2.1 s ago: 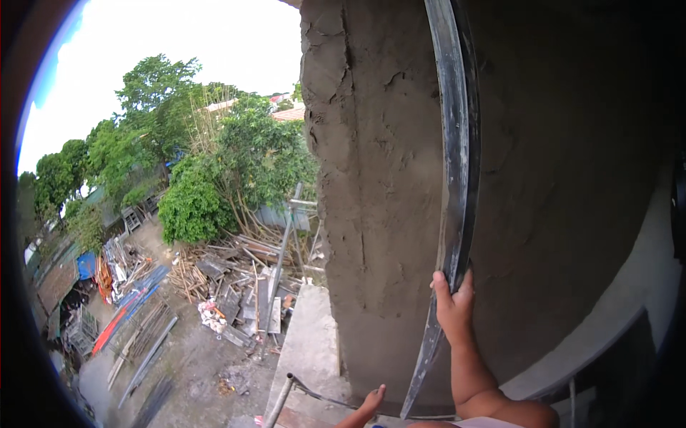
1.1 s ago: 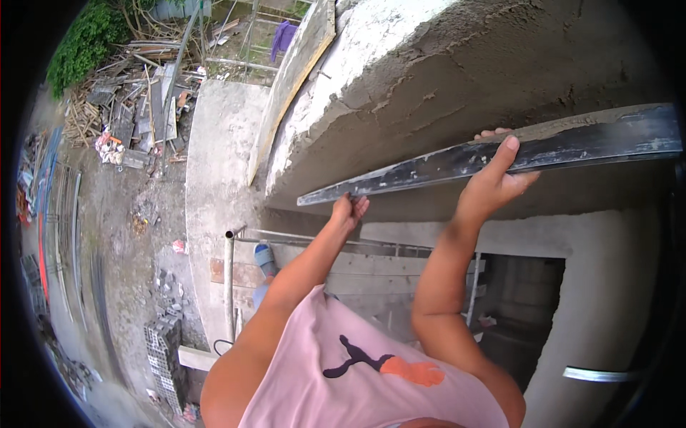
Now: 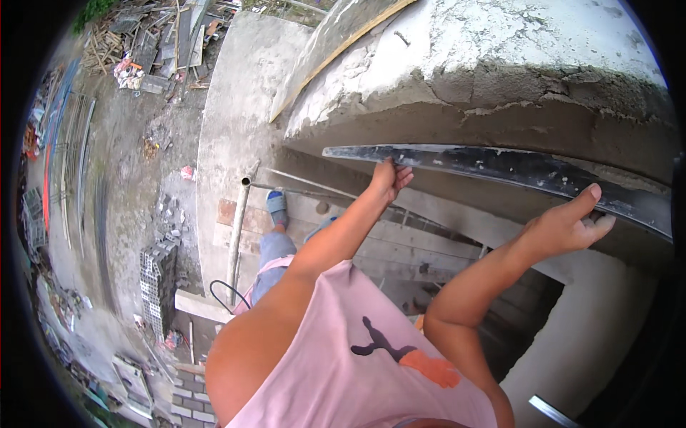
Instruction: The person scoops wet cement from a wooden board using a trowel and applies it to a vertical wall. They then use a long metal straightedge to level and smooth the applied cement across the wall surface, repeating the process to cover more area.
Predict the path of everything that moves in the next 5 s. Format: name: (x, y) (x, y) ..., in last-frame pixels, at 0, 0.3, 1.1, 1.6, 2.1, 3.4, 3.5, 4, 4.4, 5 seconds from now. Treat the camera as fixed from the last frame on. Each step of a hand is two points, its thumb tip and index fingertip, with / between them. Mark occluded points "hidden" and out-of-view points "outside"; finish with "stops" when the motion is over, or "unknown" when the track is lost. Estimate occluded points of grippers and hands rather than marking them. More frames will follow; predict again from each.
long metal straightedge: (512, 169) (515, 171) (519, 195) (568, 219) (614, 185) (607, 227) (605, 232) (594, 267) (574, 286) (576, 311)
left hand: (389, 157)/(400, 159) (393, 155)/(405, 155) (395, 156)/(409, 156) (389, 155)/(403, 153) (390, 145)/(403, 144) (297, 168)/(296, 178) (295, 169)/(294, 178) (322, 174)/(318, 174) (439, 249)/(437, 236) (544, 340)/(545, 318)
right hand: (601, 185)/(608, 192) (598, 185)/(606, 199) (491, 174)/(515, 178) (483, 170)/(496, 175) (473, 160)/(480, 174) (481, 274)/(489, 272) (480, 278)/(488, 276) (472, 309)/(476, 308) (473, 313)/(476, 312) (477, 303)/(478, 308)

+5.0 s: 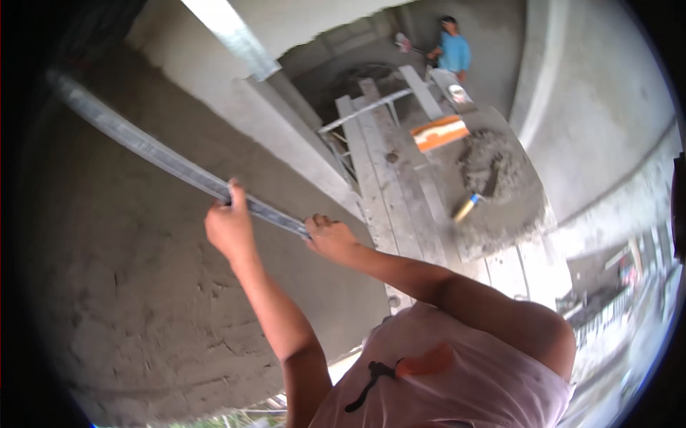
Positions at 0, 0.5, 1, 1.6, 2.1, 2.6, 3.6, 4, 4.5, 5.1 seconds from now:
long metal straightedge: (193, 177) (242, 200) (243, 127) (270, 51) (292, 42) (299, 92) (324, 30) (335, 6) outside outside
pointed trowel with blue and wood handle: (476, 198) (476, 198) (476, 198) (476, 198) (476, 198) (488, 192) (493, 50) hidden hidden hidden
left hand: (236, 181)/(231, 204) (228, 183)/(231, 192) (250, 130)/(250, 142) (272, 56)/(275, 71) (294, 50)/(302, 59) (270, 55)/(273, 60) (325, 44)/(330, 48) (340, 42)/(345, 41) (346, 43)/(350, 45) (350, 42)/(356, 44)
right hand: (309, 239)/(315, 226) (475, 275)/(479, 278) (479, 315)/(482, 318) (471, 230)/(478, 232) (464, 218)/(470, 221) (473, 210)/(475, 214) (492, 89)/(505, 87) unknown

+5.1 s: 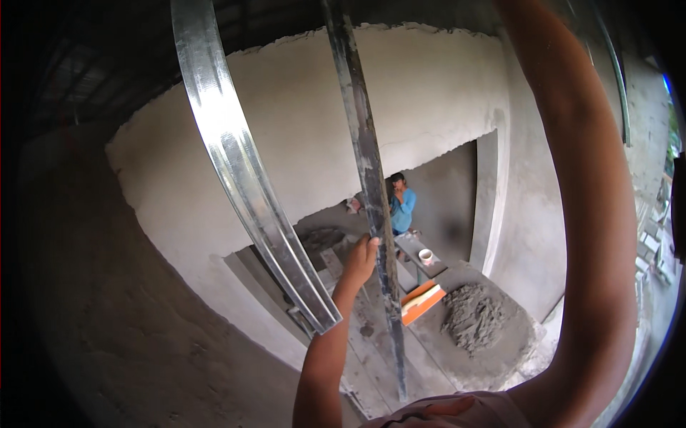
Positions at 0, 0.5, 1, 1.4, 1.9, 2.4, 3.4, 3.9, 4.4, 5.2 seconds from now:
long metal straightedge: (371, 182) (367, 180) (357, 194) (352, 218) (340, 247) (340, 256) (328, 258) (322, 272) (316, 254) (315, 216)
pointed trowel with blue and wood handle: hidden (391, 17) (393, 87) (393, 153) (388, 228) (400, 299) (404, 337) (423, 349) (413, 288) (361, 51)
left hand: (376, 239)/(374, 238) (372, 232)/(370, 231) (361, 230)/(358, 228) (350, 229)/(348, 225) (331, 238)/(329, 238) (326, 235)/(326, 237) (312, 235)/(314, 236) (302, 241)/(301, 239) (330, 258)/(335, 264) (319, 239)/(331, 230)
right hand: outside (434, 24)/(428, 11) (437, 99)/(430, 86) (433, 167)/(427, 151) (428, 242)/(421, 228) (437, 302)/(427, 293) (433, 343)/(423, 334) (445, 360)/(440, 356) (440, 318)/(440, 305) (406, 79)/(403, 63)

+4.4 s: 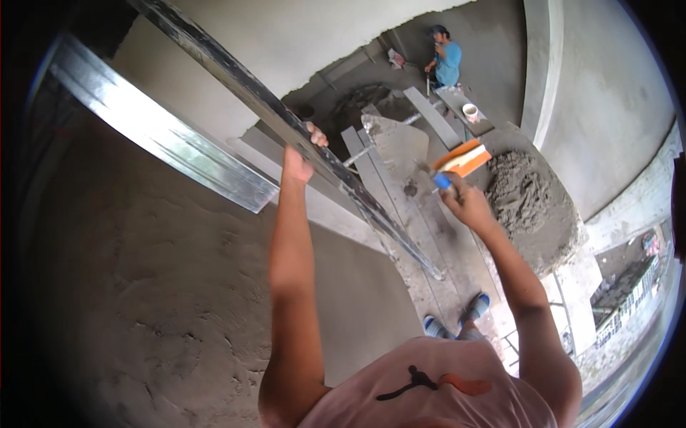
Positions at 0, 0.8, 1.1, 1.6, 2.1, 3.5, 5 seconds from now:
long metal straightedge: (287, 126) (258, 94) (264, 92) (290, 71) (315, 52) (304, 107) (311, 118)
pointed trowel with blue and wood handle: (413, 152) outside outside hidden hidden (360, 110) (524, 318)
left hand: (303, 126)/(311, 132) (259, 117)/(287, 100) (262, 116)/(295, 97) (285, 105)/(324, 88) (301, 95)/(348, 80) (253, 105)/(307, 92) (301, 92)/(292, 93)
right hand: (443, 193)/(447, 177) outside unknown

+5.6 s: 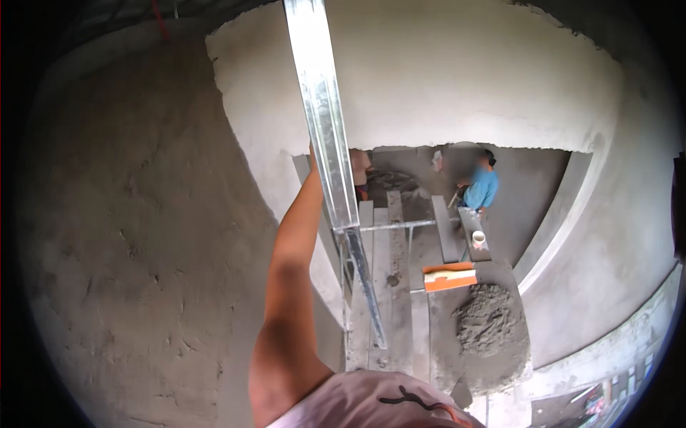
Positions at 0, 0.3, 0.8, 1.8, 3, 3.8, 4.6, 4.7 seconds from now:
long metal straightedge: (359, 257) (351, 117) (382, 123) (328, 225) stops
pointed trowel with blue and wood handle: hidden hidden hidden outside (476, 357) stops
left hand: (342, 131)/(326, 127) (361, 127)/(341, 123) (389, 136)/(364, 127) (323, 340)/(318, 338) (355, 377)/(352, 372) (491, 318)/(497, 332) (462, 277)/(461, 273) (463, 268)/(461, 264)

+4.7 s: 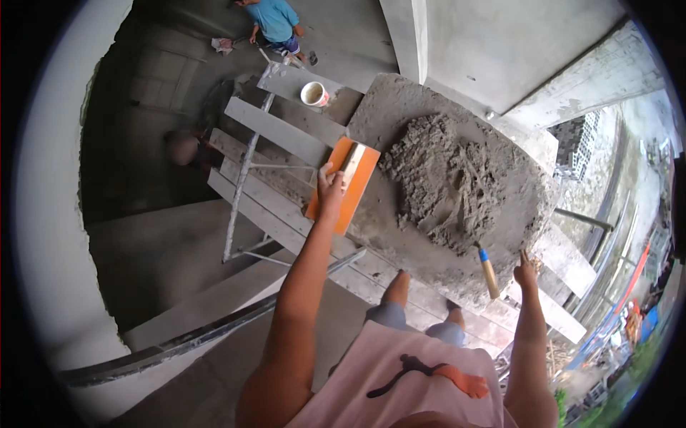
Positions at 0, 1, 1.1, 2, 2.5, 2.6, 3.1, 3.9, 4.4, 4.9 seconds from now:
pointed trowel with blue and wood handle: (483, 255) (475, 265) (476, 265) (486, 248) (459, 234) (463, 236) (475, 232) (523, 241) (506, 223) (338, 391)
orange plastering float: (344, 184) (340, 184) (340, 184) hidden hidden hidden hidden (442, 290) stops
left hand: (342, 172)/(334, 165) (341, 195)/(328, 184) (340, 196)/(326, 185) unknown
right hand: (520, 271)/(523, 251) (473, 278)/(482, 282) (474, 280)/(483, 284) (488, 282)/(493, 277) (447, 260)/(450, 262) (452, 262)/(456, 264) (479, 272)/(486, 268) (528, 256)/(519, 264) (510, 248)/(511, 246) (371, 392)/(369, 380)

